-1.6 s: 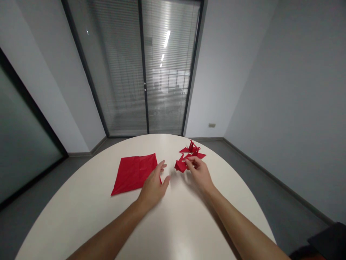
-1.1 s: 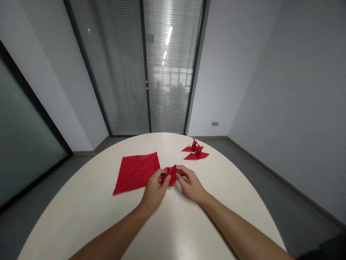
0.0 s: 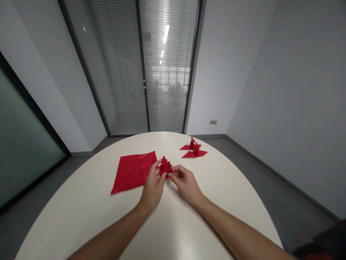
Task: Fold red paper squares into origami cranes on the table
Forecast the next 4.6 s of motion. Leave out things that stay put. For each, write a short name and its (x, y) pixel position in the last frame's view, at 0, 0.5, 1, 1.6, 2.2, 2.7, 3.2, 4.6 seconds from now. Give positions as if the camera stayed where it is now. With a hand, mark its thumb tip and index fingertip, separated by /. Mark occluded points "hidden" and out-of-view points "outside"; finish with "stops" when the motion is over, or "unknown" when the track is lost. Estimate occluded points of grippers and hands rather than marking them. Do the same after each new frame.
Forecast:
red origami crane paper: (165, 168) (163, 167) (168, 169) (169, 172) (176, 182) (176, 184) (167, 170) (172, 177)
left hand: (166, 172)/(163, 160) (166, 171)/(162, 160) (167, 173)/(169, 165) (171, 175)/(167, 164) (174, 180)/(171, 174) (175, 182)/(174, 180) (163, 169)/(161, 169) (170, 180)/(174, 175)
right hand: (169, 174)/(170, 174) (165, 184)/(162, 168) (168, 180)/(167, 170) (172, 175)/(174, 168) (173, 173)/(176, 169) (174, 171)/(178, 168) (172, 177)/(170, 175) (175, 180)/(172, 173)

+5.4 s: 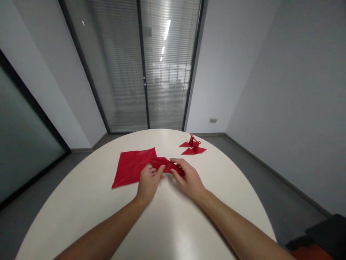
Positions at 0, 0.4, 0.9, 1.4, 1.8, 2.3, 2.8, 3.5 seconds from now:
left hand: (167, 164)/(161, 169) (168, 166)/(165, 165) (165, 163)/(162, 166) (166, 164)/(165, 161) (167, 168)/(164, 157) (171, 173)/(167, 158) (167, 167)/(168, 163) (167, 166)/(167, 167)
right hand: (173, 171)/(169, 161) (174, 170)/(168, 166) (173, 171)/(167, 170) (171, 174)/(167, 169) (171, 174)/(167, 163) (174, 169)/(173, 165) (180, 167)/(173, 165) (176, 167)/(173, 168)

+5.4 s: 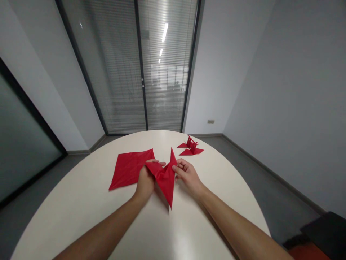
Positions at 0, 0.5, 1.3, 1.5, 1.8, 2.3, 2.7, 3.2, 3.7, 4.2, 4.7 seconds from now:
red origami crane paper: (165, 178) (173, 162) (166, 161) (165, 163) (166, 169) (168, 169) (169, 166) (167, 168) (167, 171) (164, 172) (164, 164)
left hand: (161, 168)/(157, 163) (169, 177)/(168, 165) (166, 172)/(163, 161) (163, 169)/(162, 162) (162, 168)/(163, 168) (162, 170)/(163, 167) (164, 174)/(165, 175) (163, 175)/(161, 165) (161, 172)/(164, 168) (156, 166)/(153, 162) (164, 173)/(153, 153)
right hand: (172, 166)/(173, 167) (176, 162)/(179, 161) (168, 169)/(169, 170) (166, 172)/(169, 166) (170, 167)/(168, 167) (173, 166)/(172, 163) (170, 169)/(174, 166) (169, 173)/(173, 170) (176, 167)/(173, 167) (173, 170)/(167, 165) (171, 172)/(165, 163)

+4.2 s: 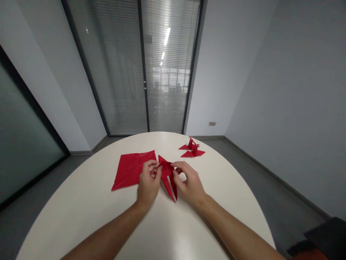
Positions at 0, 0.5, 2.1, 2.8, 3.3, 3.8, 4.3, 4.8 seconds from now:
red origami crane paper: (167, 173) (167, 165) (165, 174) (170, 166) (174, 169) (175, 167) (170, 168) (169, 172)
left hand: (160, 167)/(157, 163) (167, 174)/(156, 155) (169, 175)/(152, 156) (164, 170)/(164, 171) (166, 173)/(165, 175) (161, 164)/(160, 165) (156, 156)/(155, 155) (159, 160)/(159, 153)
right hand: (176, 172)/(171, 166) (174, 173)/(168, 164) (172, 178)/(166, 171) (180, 170)/(177, 167) (184, 167)/(184, 167) (192, 159)/(188, 155) (188, 160)/(189, 159) (181, 167)/(183, 166)

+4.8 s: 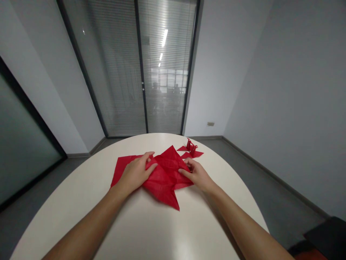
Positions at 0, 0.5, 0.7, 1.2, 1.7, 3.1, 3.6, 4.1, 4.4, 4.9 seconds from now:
red origami crane paper: (165, 176) (162, 169) (162, 164) (167, 166) (168, 165) (135, 171) (131, 172) stops
red origami crane paper: (192, 153) (192, 153) (192, 153) (192, 153) (192, 153) (189, 153) (178, 163) (165, 170) stops
left hand: (155, 163)/(156, 155) (151, 157)/(151, 157) (149, 155)/(149, 157) (156, 160)/(154, 164) (154, 160)/(152, 164) (121, 160)/(117, 163) (161, 167)/(160, 159) (163, 173)/(163, 171) (165, 174)/(164, 177) (165, 178)/(164, 175)
right hand: (178, 169)/(180, 169) (179, 164)/(186, 153) (175, 165)/(177, 164) (184, 161)/(185, 164) (189, 158)/(188, 159) (194, 156)/(191, 150) (179, 158)/(178, 153) (167, 173)/(166, 156) (167, 167)/(164, 165) (162, 174)/(163, 169)

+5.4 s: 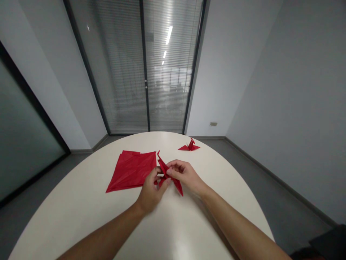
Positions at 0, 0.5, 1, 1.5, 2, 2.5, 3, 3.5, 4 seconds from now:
red origami crane paper: (168, 174) (167, 172) (169, 170) (167, 175) (167, 172) (167, 171) (165, 176) (159, 176) (159, 177)
left hand: (168, 178)/(168, 172) (166, 174)/(166, 175) (166, 178)/(165, 179) (162, 171)/(162, 178) (165, 173)/(159, 165) (164, 173)/(161, 169) (160, 170)/(155, 163) (161, 176)/(155, 168) (165, 179)/(159, 166)
right hand: (166, 171)/(165, 169) (169, 166)/(170, 162) (171, 163)/(174, 162) (168, 177)/(165, 166) (172, 164)/(171, 162) (172, 163)/(171, 165) (173, 169)/(170, 168) (166, 167)/(165, 166) (164, 177)/(168, 175)

